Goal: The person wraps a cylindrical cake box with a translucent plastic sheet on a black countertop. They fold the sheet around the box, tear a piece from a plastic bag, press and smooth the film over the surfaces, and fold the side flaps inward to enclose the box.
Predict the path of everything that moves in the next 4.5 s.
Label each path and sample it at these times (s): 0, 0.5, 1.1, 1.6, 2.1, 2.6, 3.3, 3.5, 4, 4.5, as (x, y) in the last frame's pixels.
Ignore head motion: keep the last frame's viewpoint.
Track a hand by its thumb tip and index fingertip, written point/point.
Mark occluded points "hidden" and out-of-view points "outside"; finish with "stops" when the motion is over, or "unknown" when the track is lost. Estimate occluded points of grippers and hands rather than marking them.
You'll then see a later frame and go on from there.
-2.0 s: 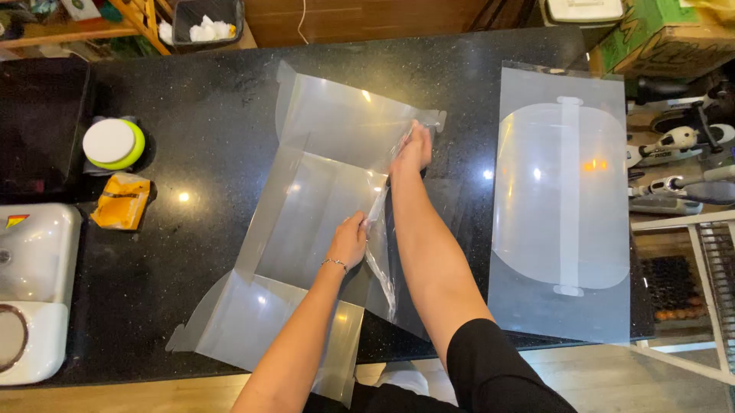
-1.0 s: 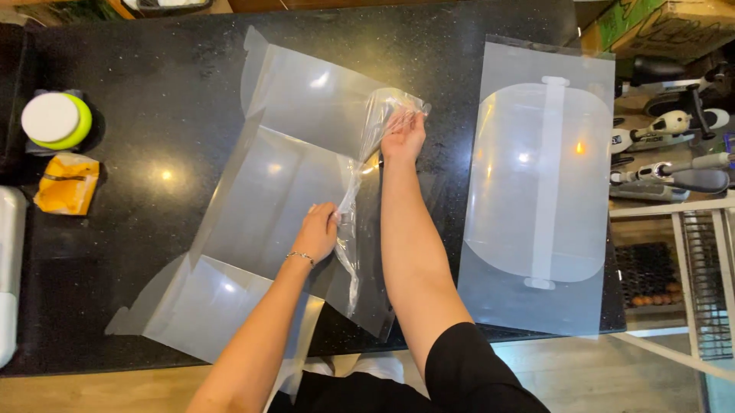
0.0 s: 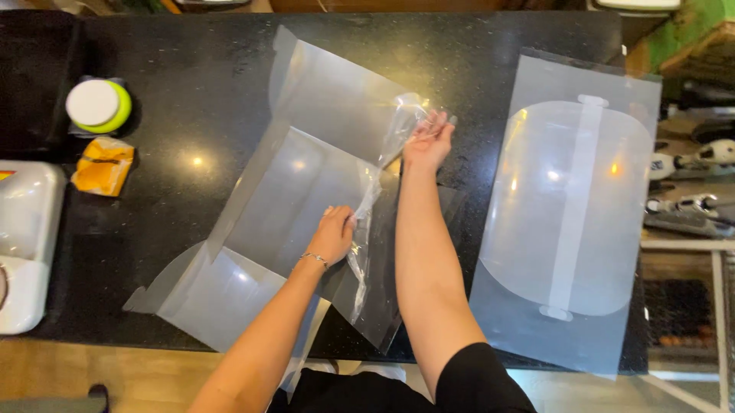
clear plastic cake box sheet: (301, 209) (303, 211) (307, 213) (303, 184) (305, 161) (300, 205) (294, 208) (296, 212) (304, 219) (311, 225)
thin protective plastic film: (367, 201) (369, 208) (381, 197) (341, 217) (339, 198) (347, 240) (389, 201) (380, 185) (392, 226) (388, 232)
left hand: (352, 218)/(351, 219) (356, 219)/(356, 221) (378, 214)/(376, 181) (317, 223)/(339, 212) (395, 226)/(408, 185) (405, 215)/(404, 206) (387, 202)/(385, 197) (364, 189)/(363, 182) (396, 231)/(393, 200) (376, 231)/(385, 218)
right hand: (453, 126)/(444, 114) (451, 127)/(441, 115) (427, 120)/(427, 124) (438, 186)/(441, 185) (434, 180)/(429, 181) (407, 220)/(409, 213) (386, 213)/(385, 192) (389, 200)/(394, 176) (449, 174)/(426, 168) (443, 185)/(452, 159)

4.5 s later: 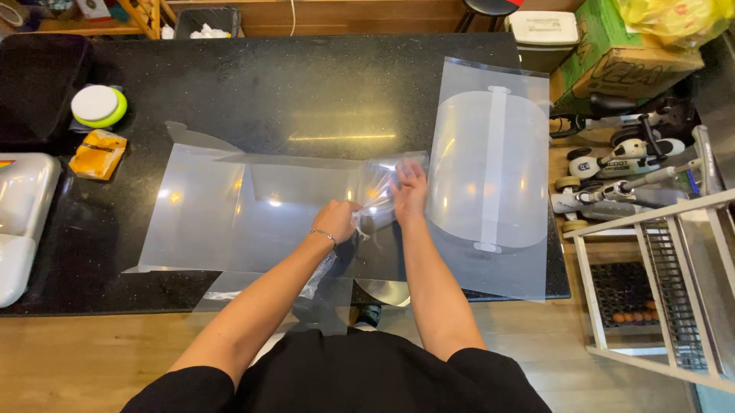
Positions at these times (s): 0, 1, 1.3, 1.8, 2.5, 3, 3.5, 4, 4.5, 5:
clear plastic cake box sheet: (293, 218) (295, 220) (298, 220) (301, 228) (320, 232) (319, 237) (309, 239) (316, 242) (317, 233) (340, 232)
thin protective plastic film: (362, 220) (334, 225) (326, 241) (330, 253) (330, 255) (324, 261) (331, 243) (322, 247) (325, 230) (285, 249)
left hand: (352, 219)/(359, 208) (323, 185)/(325, 197) (333, 202)/(329, 193) (329, 220)/(330, 176) (331, 205)/(333, 190) (327, 216)/(334, 203) (334, 200)/(315, 164) (312, 168)/(304, 167) (280, 172)/(289, 165) (266, 213)/(254, 219)
right hand: (409, 180)/(415, 159) (359, 186)/(366, 186) (328, 209)/(328, 208) (362, 153)/(360, 157) (338, 149)/(342, 148) (359, 134)/(362, 134) (334, 165)/(353, 162) (306, 208)/(309, 201) (315, 151)/(320, 144) (308, 164)/(314, 158)

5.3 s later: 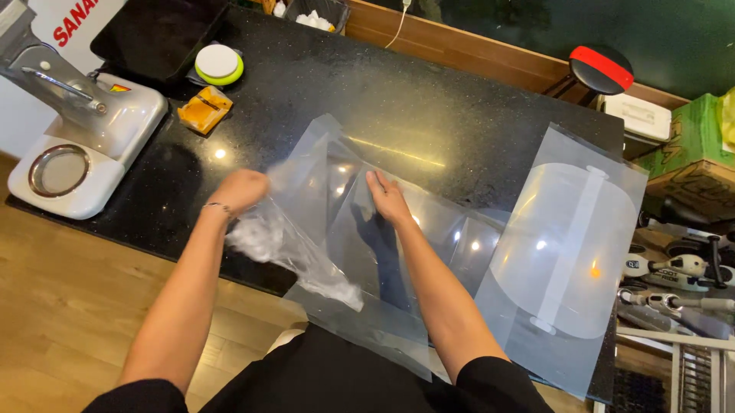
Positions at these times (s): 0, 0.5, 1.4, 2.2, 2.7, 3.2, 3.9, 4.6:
clear plastic cake box sheet: (385, 241) (401, 251) (403, 262) (406, 252) (405, 254) (412, 249) (406, 249) (405, 241)
thin protective plastic film: (281, 235) (336, 232) (317, 239) (309, 241) (310, 239) (313, 239) (316, 235) (312, 233)
left hand: (274, 188)/(267, 199) (320, 185)/(326, 189) (297, 195)/(300, 198) (296, 201)/(295, 202) (300, 202)/(300, 202) (300, 204)/(300, 205) (302, 202)/(301, 204) (291, 204)/(296, 201)
right hand: (371, 176)/(378, 168) (346, 158)/(342, 156) (338, 163)/(336, 149) (355, 155)/(348, 149) (369, 162)/(363, 152) (367, 156)/(362, 155) (369, 170)/(367, 173) (362, 180)/(359, 170)

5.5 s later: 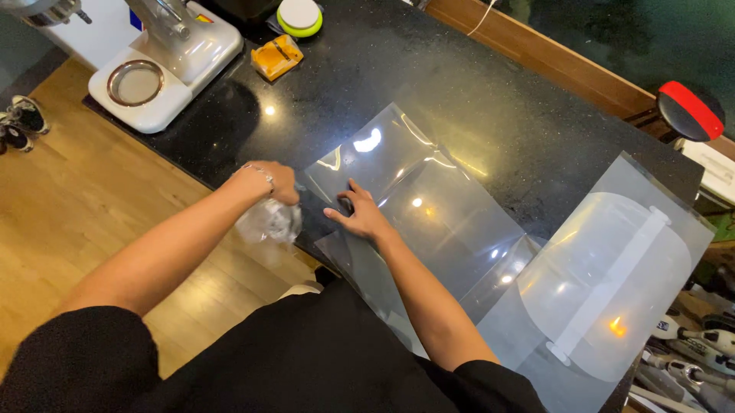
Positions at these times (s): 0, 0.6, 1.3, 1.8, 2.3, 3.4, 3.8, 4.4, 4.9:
thin protective plastic film: (270, 220) (293, 198) (307, 198) (303, 203) (292, 165) (421, 162) (429, 83) outside outside
left hand: (287, 198)/(278, 188) (308, 160)/(302, 160) (321, 166)/(312, 172) (305, 183)/(309, 179) (298, 132)/(314, 128) (425, 138)/(439, 107) (458, 160)/(469, 134) (324, 179)/(305, 161) (310, 212)/(306, 200)
right hand: (327, 214)/(339, 197) (313, 196)/(316, 181) (313, 198)/(323, 204) (309, 194)/(306, 204) (312, 151)/(307, 163) (424, 145)/(409, 139) (475, 143)/(422, 128) (449, 136)/(435, 172) outside

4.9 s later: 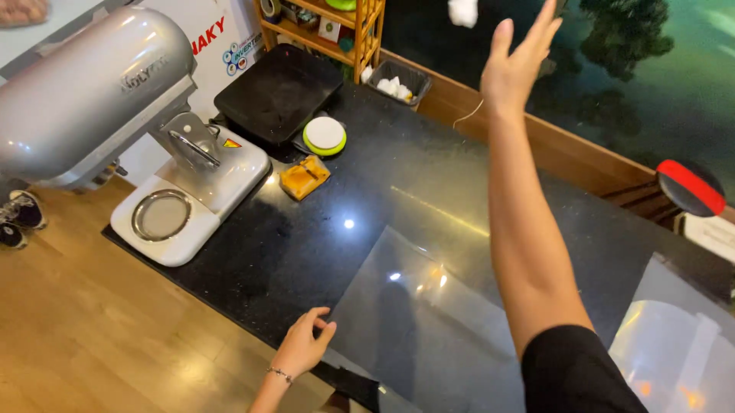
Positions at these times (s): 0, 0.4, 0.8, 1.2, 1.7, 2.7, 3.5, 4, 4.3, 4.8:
clear plastic cake box sheet: (448, 350) (448, 350) (448, 338) (429, 333) (426, 286) (437, 276) (440, 282) (439, 278) stops
left hand: (333, 325)/(326, 308) (324, 350)/(327, 339) (343, 317)/(336, 317) (323, 279)/(317, 283) (318, 270)/(300, 250) (380, 267)/(387, 266) (384, 274)/(386, 258) (365, 265)/(369, 270) (371, 270)/(374, 270) (376, 274)/(376, 276)
right hand: (508, 28)/(548, 11) (473, 200)/(475, 192) outside/(387, 391) (446, 353)/(445, 344) (438, 300)/(436, 294) (422, 303)/(422, 297) (425, 303)/(424, 296) (412, 311)/(410, 303) (410, 313)/(408, 305) (428, 303)/(426, 295)

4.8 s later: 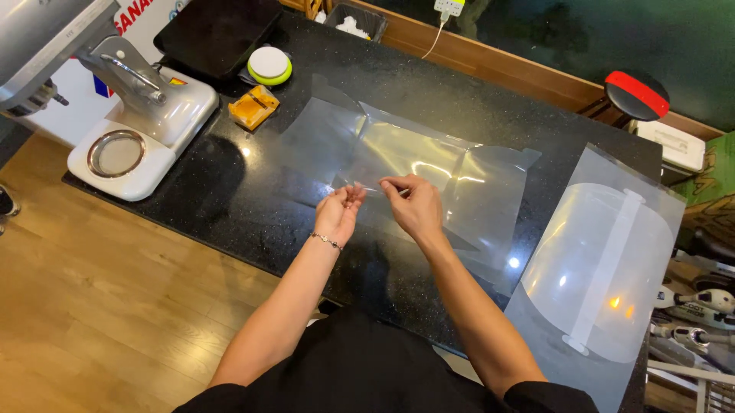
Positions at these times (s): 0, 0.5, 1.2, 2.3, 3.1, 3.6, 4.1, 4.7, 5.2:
clear plastic cake box sheet: (402, 184) (415, 183) (439, 200) (478, 113) (521, 156) (510, 145) (512, 167) (501, 181) (512, 195)
thin protective plastic film: hidden hidden hidden hidden hidden (574, 66) (567, 61) (562, 44) (514, 88)
left hand: (345, 190)/(345, 190) (369, 145)/(369, 171) (398, 222)/(388, 176) (506, 117)/(487, 133) (529, 137)/(545, 111) (530, 95)/(526, 111) (542, 63)/(524, 60) (525, 52)/(577, 2) (508, 47)/(512, 54)
right hand: (384, 184)/(383, 180) (446, 147)/(441, 142) (512, 99)/(509, 95) (552, 135)/(615, 93) (539, 138)/(588, 100) (571, 93)/(586, 98) (563, 108)/(579, 133) (553, 92)/(566, 99) (633, 66)/(622, 76)

